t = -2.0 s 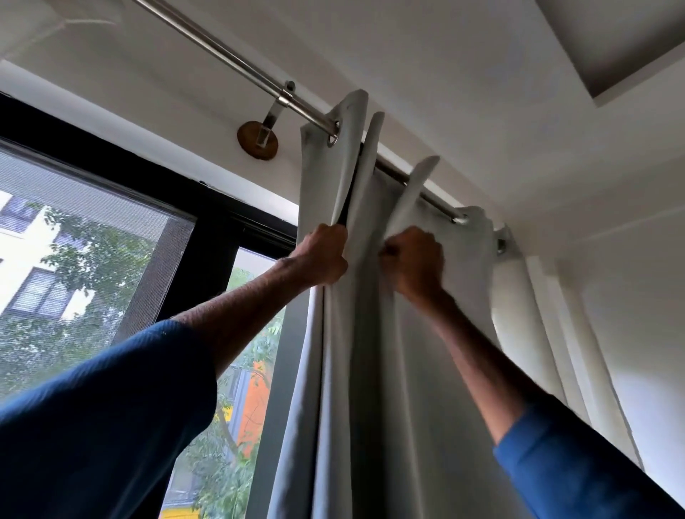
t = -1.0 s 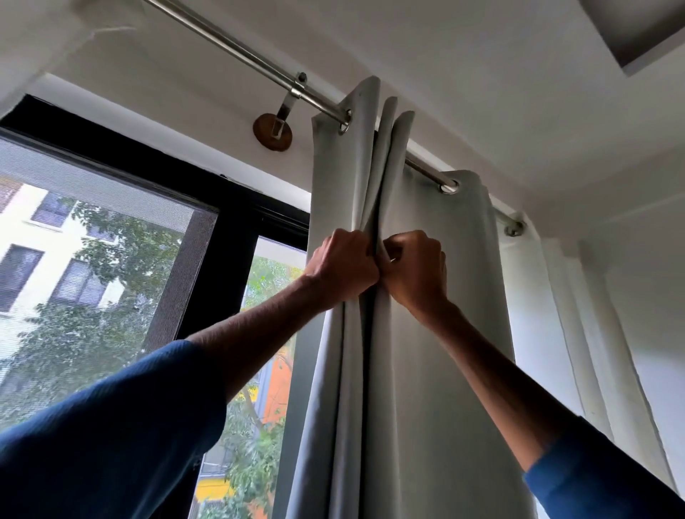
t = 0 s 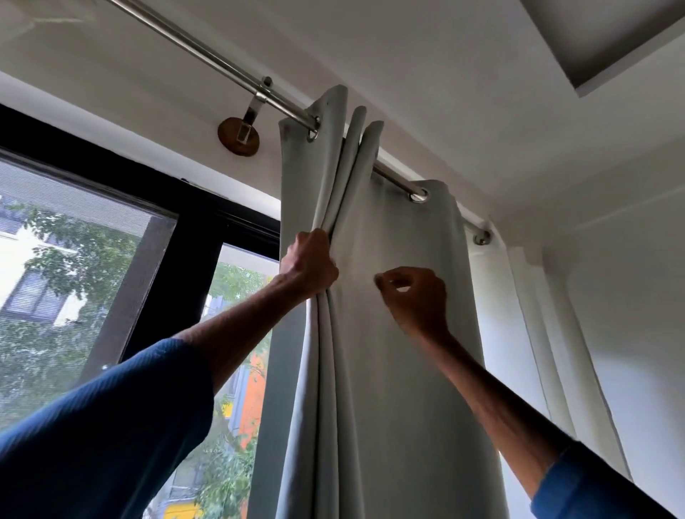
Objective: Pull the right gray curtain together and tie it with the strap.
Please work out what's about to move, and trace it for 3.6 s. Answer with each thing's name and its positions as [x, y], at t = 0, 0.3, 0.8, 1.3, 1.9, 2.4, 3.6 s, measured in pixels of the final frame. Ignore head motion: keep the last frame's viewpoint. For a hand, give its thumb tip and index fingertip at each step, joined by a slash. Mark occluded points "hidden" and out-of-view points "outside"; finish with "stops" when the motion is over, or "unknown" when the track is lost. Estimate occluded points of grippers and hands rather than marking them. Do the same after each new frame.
gray curtain: [369, 342] [376, 339] [348, 343] [309, 342] [345, 362] [335, 365] [344, 332]
left hand: [326, 264]/[320, 263] [331, 258]/[324, 251] [323, 262]/[310, 263] [331, 278]/[311, 266] [344, 281]/[342, 278] [358, 267]/[339, 269] [343, 277]/[332, 268]
right hand: [376, 278]/[381, 281] [410, 301]/[470, 308] [392, 288]/[399, 284] [329, 279]/[327, 283] [355, 298]/[364, 312] [349, 314]/[353, 324] [378, 264]/[373, 297]

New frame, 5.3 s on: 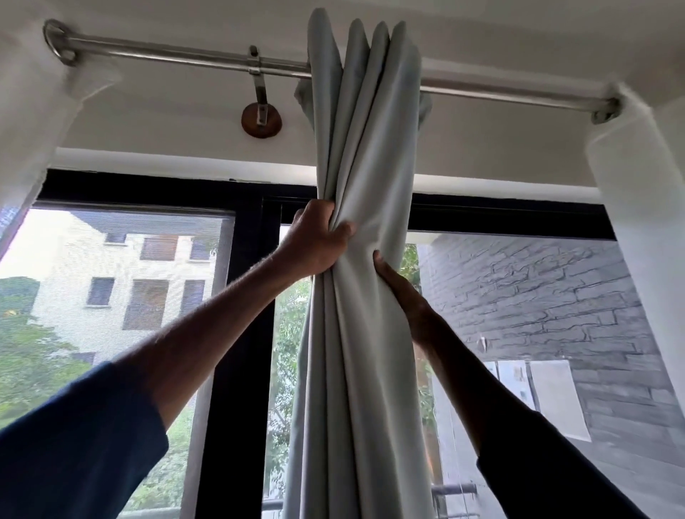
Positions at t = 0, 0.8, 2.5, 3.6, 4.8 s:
gray curtain: [362, 321] [414, 449] outside outside outside
left hand: [356, 222]/[343, 230] [395, 405]/[372, 399] outside outside outside
right hand: [375, 257]/[347, 263] [398, 375]/[397, 383] outside outside outside

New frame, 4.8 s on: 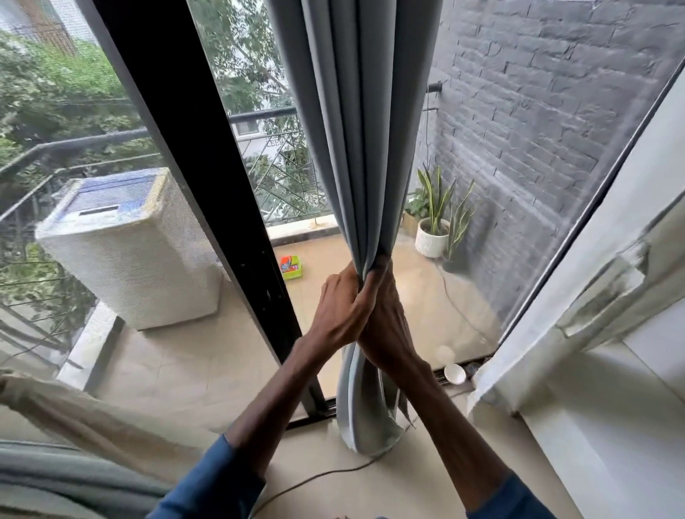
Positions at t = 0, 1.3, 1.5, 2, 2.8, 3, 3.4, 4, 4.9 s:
gray fabric tie strap: hidden [376, 356] [380, 355] [371, 358] [398, 294] [391, 289] [374, 298] [363, 343] [387, 302]
left hand: [385, 262]/[377, 289] [389, 255]/[364, 268] [388, 256]/[367, 267] [370, 249]/[360, 254] [383, 272]/[365, 275] [381, 272]/[363, 269] [376, 269]/[357, 279] [366, 258]/[359, 268] [378, 275]/[359, 272]
right hand: [354, 303]/[370, 274] [389, 279]/[382, 270] [385, 283]/[377, 267] [371, 312]/[368, 308] [408, 286]/[411, 280] [387, 285]/[393, 271] [361, 302]/[357, 300] [346, 332]/[358, 323] [417, 276]/[415, 271]

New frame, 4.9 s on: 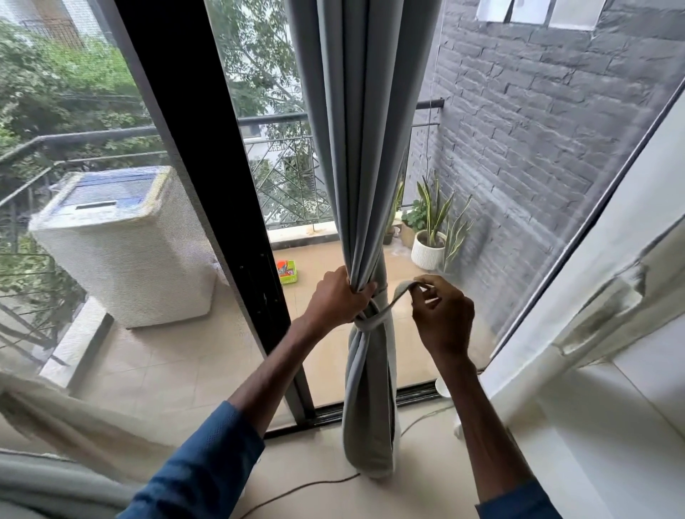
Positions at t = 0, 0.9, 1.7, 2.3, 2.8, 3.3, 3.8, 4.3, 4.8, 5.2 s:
gray curtain: [362, 209] [367, 211] [374, 215] [371, 213] [368, 207] [382, 215] [366, 211] [368, 217] [364, 213] [372, 218]
gray fabric tie strap: [385, 311] [393, 321] [394, 339] [390, 332] [390, 318] [392, 333] [379, 324] [389, 319] [383, 317] [381, 320]
left hand: [378, 283]/[359, 280] [373, 286]/[360, 286] [383, 299]/[378, 299] [375, 294]/[371, 294] [372, 289]/[368, 287] [380, 297]/[380, 296] [369, 291]/[363, 293] [372, 289]/[368, 290] [367, 291]/[360, 295] [373, 294]/[367, 299]
right hand: [416, 287]/[414, 281] [399, 276]/[407, 266] [385, 307]/[375, 298] [394, 305]/[382, 301] [388, 297]/[385, 287] [393, 304]/[387, 296] [386, 291]/[386, 312] [388, 332]/[381, 322] [387, 328]/[375, 315] [388, 357]/[385, 350]

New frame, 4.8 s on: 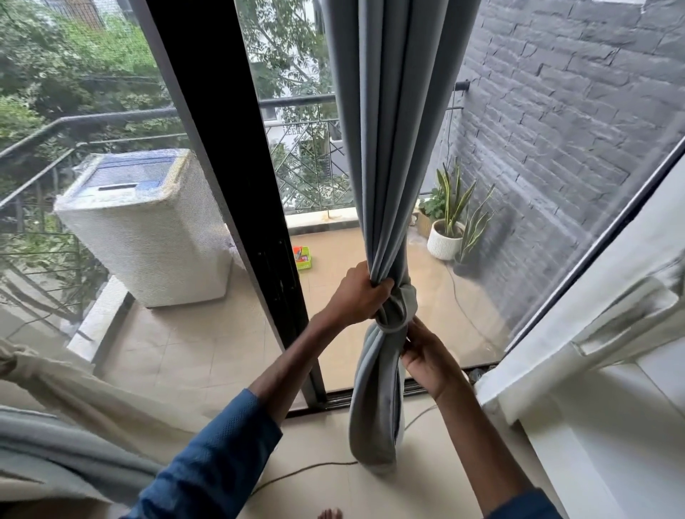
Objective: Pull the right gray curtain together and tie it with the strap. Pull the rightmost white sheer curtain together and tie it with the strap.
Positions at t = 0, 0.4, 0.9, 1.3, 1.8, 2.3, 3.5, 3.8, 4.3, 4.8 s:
gray fabric tie strap: [400, 310] [398, 312] [401, 316] [386, 302] [386, 302] [386, 302] hidden hidden hidden hidden
white sheer curtain: [619, 284] [619, 284] [619, 284] [619, 284] [619, 284] [619, 284] hidden hidden outside hidden
left hand: [385, 283]/[379, 287] [391, 287]/[385, 291] [393, 295]/[378, 291] [435, 334]/[412, 357] [557, 353]/[546, 358] outside unknown
right hand: [403, 321]/[392, 308] [403, 349]/[400, 343] [411, 335]/[407, 328] [445, 351]/[444, 343] [604, 360]/[601, 350] outside unknown

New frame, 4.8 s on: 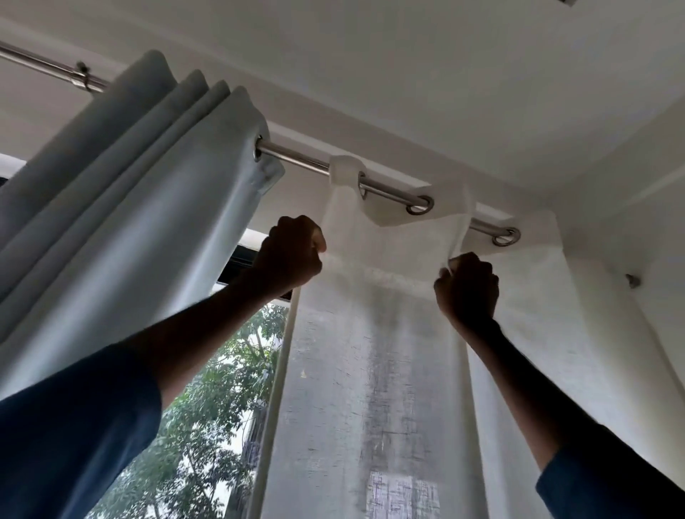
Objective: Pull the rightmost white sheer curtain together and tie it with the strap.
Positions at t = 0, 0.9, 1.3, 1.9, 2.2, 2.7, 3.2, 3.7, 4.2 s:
white sheer curtain: [412, 375] [462, 401] [467, 408] [471, 411] [466, 413] [454, 401] [466, 407] [470, 422] [473, 420]
left hand: [310, 252]/[323, 250] [376, 261]/[351, 265] [356, 286]/[353, 278] [359, 282]/[356, 262] [340, 283]/[370, 258] [340, 297]/[330, 307] [370, 287]/[350, 297] [352, 301]/[373, 258] [358, 299]/[372, 295]
right hand: [447, 273]/[453, 269] [347, 283]/[348, 285] [453, 312]/[468, 296] [490, 343]/[506, 341] [459, 315]/[459, 326] [350, 300]/[364, 320] [348, 315]/[348, 334] [487, 334]/[530, 372] [478, 348]/[484, 344]

